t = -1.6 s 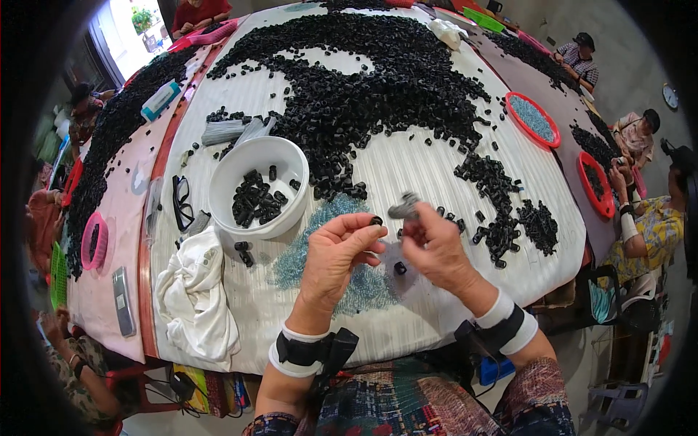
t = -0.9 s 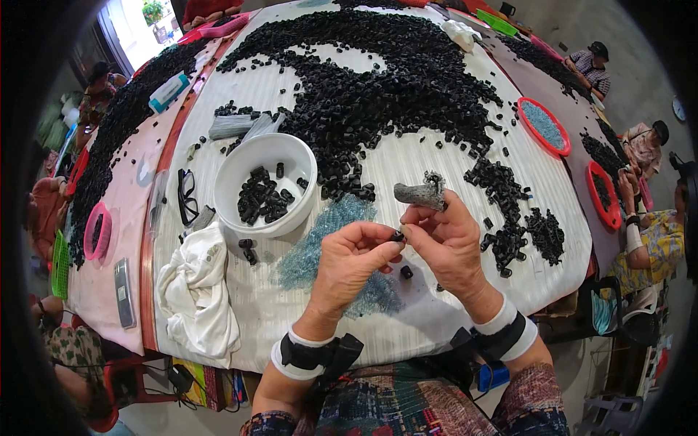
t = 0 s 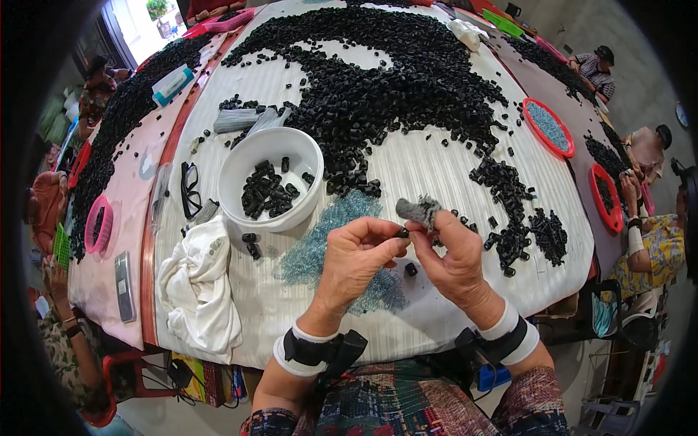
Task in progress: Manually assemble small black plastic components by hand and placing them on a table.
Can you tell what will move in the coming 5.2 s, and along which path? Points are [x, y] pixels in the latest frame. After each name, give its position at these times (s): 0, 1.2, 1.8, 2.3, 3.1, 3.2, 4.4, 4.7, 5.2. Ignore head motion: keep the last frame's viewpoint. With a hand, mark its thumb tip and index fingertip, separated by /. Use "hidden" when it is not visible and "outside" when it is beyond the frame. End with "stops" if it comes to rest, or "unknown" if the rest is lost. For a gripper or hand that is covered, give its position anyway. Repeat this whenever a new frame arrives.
small black plastic cap: [402, 232] [387, 218] [403, 231] [401, 235] hidden hidden hidden hidden hidden
left hand: [403, 241]/[398, 231] [386, 225]/[383, 217] [402, 239]/[400, 229] [403, 242]/[400, 234] [395, 237]/[399, 237] [396, 237]/[399, 238] [412, 252]/[414, 252] [304, 185]/[310, 184] [266, 181]/[285, 176]
right hand: [416, 235]/[420, 220] [430, 226]/[419, 216] [424, 227]/[428, 218] [420, 234]/[420, 226] [397, 258]/[412, 236] [397, 256]/[411, 238] [412, 259]/[425, 242] [449, 231]/[463, 213] [434, 233]/[430, 222]

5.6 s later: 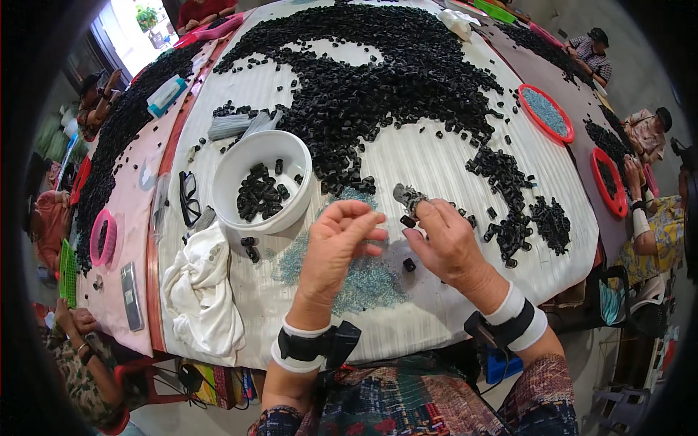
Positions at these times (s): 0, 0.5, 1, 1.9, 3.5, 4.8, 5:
small black plastic cap: [408, 221] [357, 203] [371, 211] hidden hidden hidden hidden
left hand: [368, 210]/[367, 206] [345, 205]/[350, 193] [368, 217]/[368, 204] [384, 217]/[387, 224] [383, 218]/[384, 238] [378, 213]/[390, 230] [383, 215]/[393, 232]
right hand: [415, 231]/[414, 212] [408, 232]/[403, 216] [414, 225]/[408, 205] [400, 221]/[405, 213] [405, 227]/[410, 213] [406, 226]/[410, 209] [400, 225]/[403, 207]

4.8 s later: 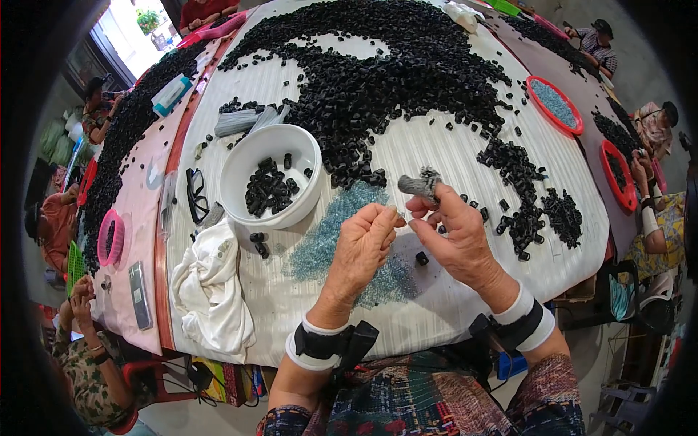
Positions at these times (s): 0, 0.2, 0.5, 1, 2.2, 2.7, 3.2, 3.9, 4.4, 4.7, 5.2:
small black plastic cap: hidden hidden hidden hidden [393, 219] [396, 215] [410, 222] [414, 223] [394, 206] [394, 211] [402, 215]
left hand: [390, 206]/[403, 224] [395, 208]/[406, 226] [402, 214]/[401, 226] [399, 212]/[397, 225] [396, 216]/[405, 214] [399, 220]/[401, 206] [408, 233]/[405, 220] [408, 232]/[409, 220] [393, 215]/[393, 203] [393, 218]/[392, 206] [403, 222]/[401, 212]
right hand: [419, 219]/[422, 202] [412, 218]/[415, 200] [413, 216]/[417, 203] [410, 214]/[413, 201] [436, 219]/[437, 209] [433, 222]/[436, 207] [425, 217]/[434, 204] [435, 227]/[436, 217] [481, 226]/[481, 217] [481, 249]/[483, 240] [464, 252]/[467, 244]

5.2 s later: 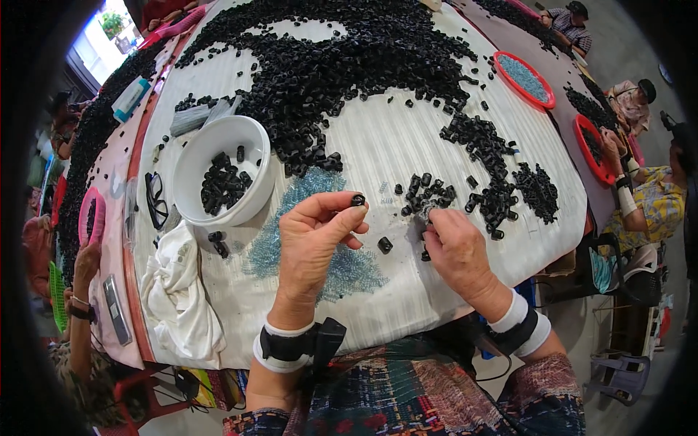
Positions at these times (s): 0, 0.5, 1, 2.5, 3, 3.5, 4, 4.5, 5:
small black plastic cap: [358, 201] [367, 207] [373, 211] [375, 221] [379, 222] [378, 227] hidden hidden hidden
small black plastic sleeve: hidden [413, 212] [377, 204] hidden hidden hidden hidden hidden hidden
left hand: [359, 208]/[356, 197] [365, 217]/[364, 205] [376, 221]/[373, 211] [366, 215]/[371, 215] [368, 215]/[374, 216] [365, 214]/[373, 218] [313, 187]/[328, 185] [213, 177]/[244, 156] [326, 195]/[333, 189]
right hand: [430, 234]/[433, 226] [420, 219]/[421, 200] [389, 205]/[391, 187] [376, 228]/[387, 214] [377, 227]/[392, 216] [378, 231]/[391, 222] [403, 217]/[414, 186] [428, 214]/[424, 201] [398, 244]/[392, 225]

